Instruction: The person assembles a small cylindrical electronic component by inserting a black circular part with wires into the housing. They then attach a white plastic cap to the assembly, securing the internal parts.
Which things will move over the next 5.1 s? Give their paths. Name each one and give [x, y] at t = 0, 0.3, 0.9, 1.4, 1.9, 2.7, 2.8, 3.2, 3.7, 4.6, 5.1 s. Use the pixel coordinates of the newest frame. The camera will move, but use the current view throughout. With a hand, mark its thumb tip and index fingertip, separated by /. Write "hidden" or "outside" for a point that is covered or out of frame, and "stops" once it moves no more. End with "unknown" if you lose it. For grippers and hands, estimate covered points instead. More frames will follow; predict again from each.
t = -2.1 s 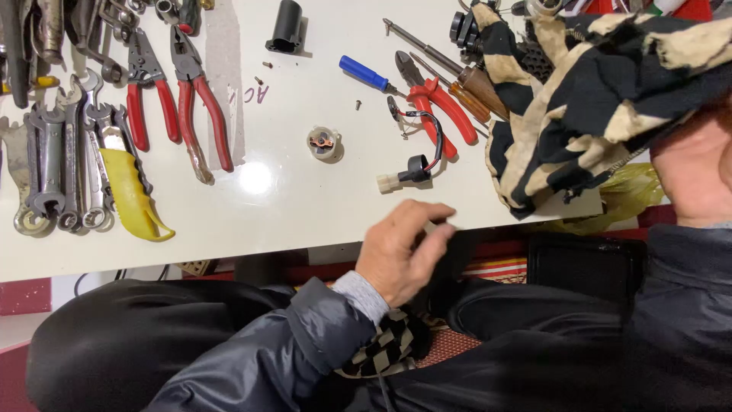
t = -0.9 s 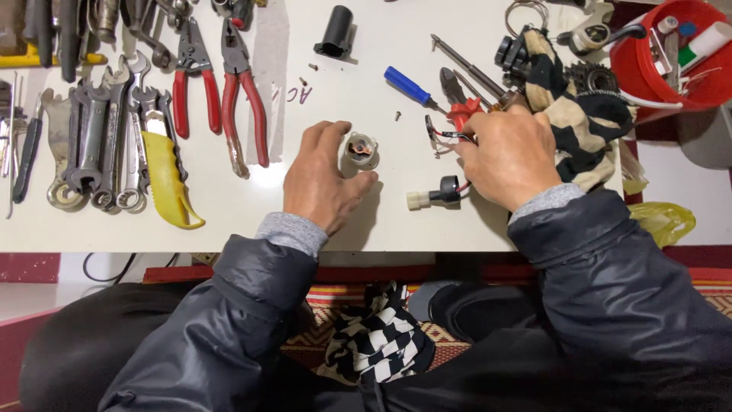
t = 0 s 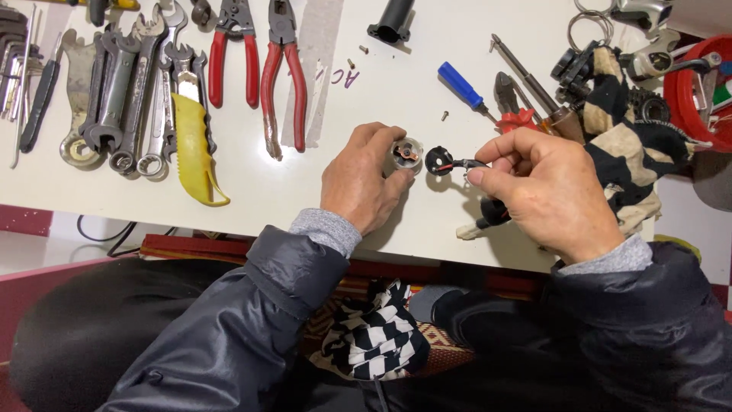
black disc with wires and white connector: [457, 165] [446, 161] [439, 161] [443, 161] [446, 159] [452, 161] stops
right hand: [473, 174]/[477, 166] [459, 172]/[464, 160] [455, 171]/[459, 162] [458, 167]/[464, 160] [461, 165]/[467, 158] [467, 165]/[475, 158] stops

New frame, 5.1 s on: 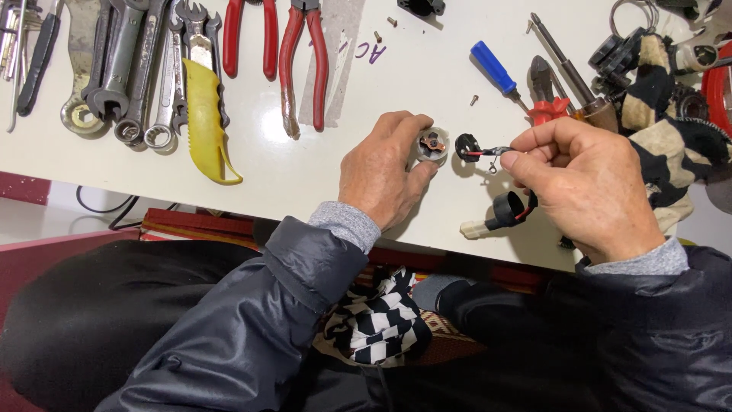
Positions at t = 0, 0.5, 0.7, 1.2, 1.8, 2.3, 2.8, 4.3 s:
black disc with wires and white connector: [485, 152] [483, 153] [481, 153] [480, 156] [478, 155] [480, 153] [483, 149] [507, 154]

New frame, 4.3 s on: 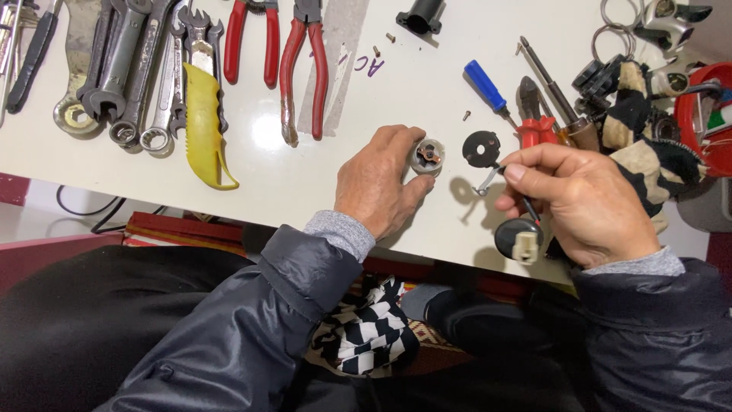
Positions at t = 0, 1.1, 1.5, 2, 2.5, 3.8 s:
black disc with wires and white connector: [499, 169] [498, 173] [497, 174] [496, 174] [489, 171] [475, 159]
left hand: [428, 180]/[419, 134] [428, 180]/[418, 133] [440, 182]/[419, 134] [444, 177]/[420, 144] [436, 175]/[429, 136] [442, 175]/[432, 138]
right hand: [509, 172]/[505, 170] [504, 175]/[498, 174] [504, 175]/[498, 174] [509, 174]/[500, 167] [509, 171]/[499, 164] [504, 160]/[500, 151]

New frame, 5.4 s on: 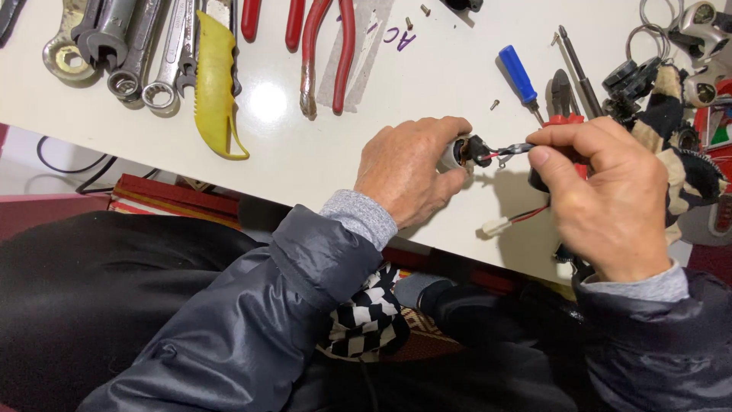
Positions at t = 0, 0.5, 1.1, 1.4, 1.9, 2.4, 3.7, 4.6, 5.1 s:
black disc with wires and white connector: [498, 152] [486, 160] [505, 157] [514, 158] [505, 165] [504, 169] [485, 159] stops
left hand: [464, 169]/[463, 134] [466, 176]/[461, 136] [461, 173]/[454, 136] [460, 179]/[453, 134] [463, 182]/[455, 131] [462, 183]/[457, 139] [464, 182]/[457, 134] [461, 181]/[456, 135] [455, 182]/[462, 131]
right hand: [539, 151]/[533, 139] [519, 158]/[518, 148] [543, 157]/[542, 147] [550, 160]/[550, 149] [534, 161]/[528, 153] [525, 168]/[523, 172] [502, 163]/[507, 159] [495, 161]/[505, 157] [494, 162]/[502, 157]

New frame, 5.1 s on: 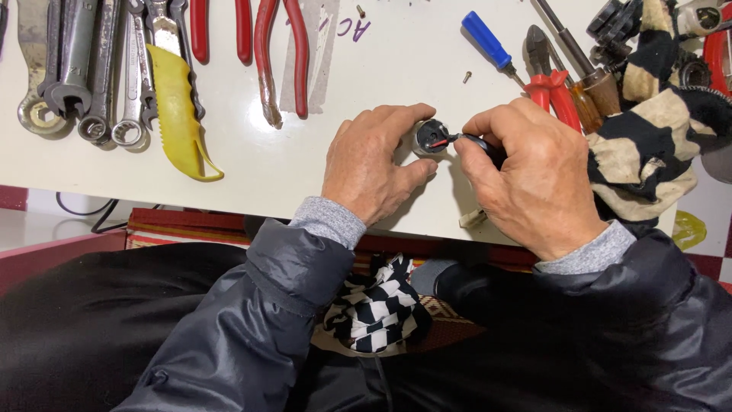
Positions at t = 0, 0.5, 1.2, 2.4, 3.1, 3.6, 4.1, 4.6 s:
black disc with wires and white connector: [448, 138] [449, 139] [451, 140] [444, 145] [444, 146] [487, 114] [456, 152] [453, 149]
left hand: [432, 166]/[430, 113] [433, 163]/[429, 111] [439, 161]/[422, 124] [440, 162]/[420, 129] [439, 161]/[419, 130] [439, 162]/[422, 130] [435, 163]/[426, 121] [435, 165]/[424, 127]
right hand: [463, 139]/[471, 132] [465, 137]/[472, 133] [469, 141]/[480, 140] [457, 151]/[473, 152] [455, 153]/[471, 154] [504, 109]/[511, 107] [475, 146]/[481, 151] [474, 146]/[480, 151]

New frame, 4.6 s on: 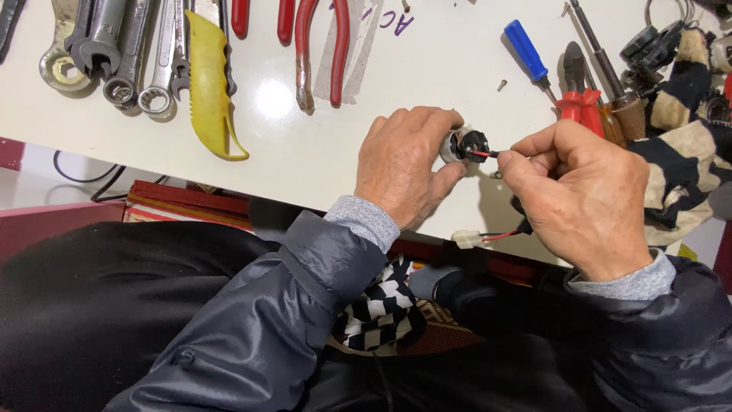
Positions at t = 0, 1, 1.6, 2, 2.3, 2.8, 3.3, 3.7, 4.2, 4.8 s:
black disc with wires and white connector: [487, 153] [502, 151] [506, 151] [504, 154] [507, 153] [503, 154] [496, 155] [488, 152] [485, 153] [507, 147]
left hand: [462, 168]/[457, 128] [465, 168]/[456, 123] [488, 175]/[472, 116] [490, 167]/[479, 125] [492, 169]/[468, 116] [460, 172]/[462, 118] [466, 166]/[460, 126] [470, 172]/[457, 130] stops
right hand: [509, 153]/[514, 158] [522, 149]/[528, 157] [527, 150]/[532, 160] [526, 154]/[532, 171] [530, 154]/[533, 168] [522, 157]/[530, 169] [514, 159]/[522, 169] [504, 156]/[517, 162] [505, 154]/[514, 158] [528, 144]/[530, 143]

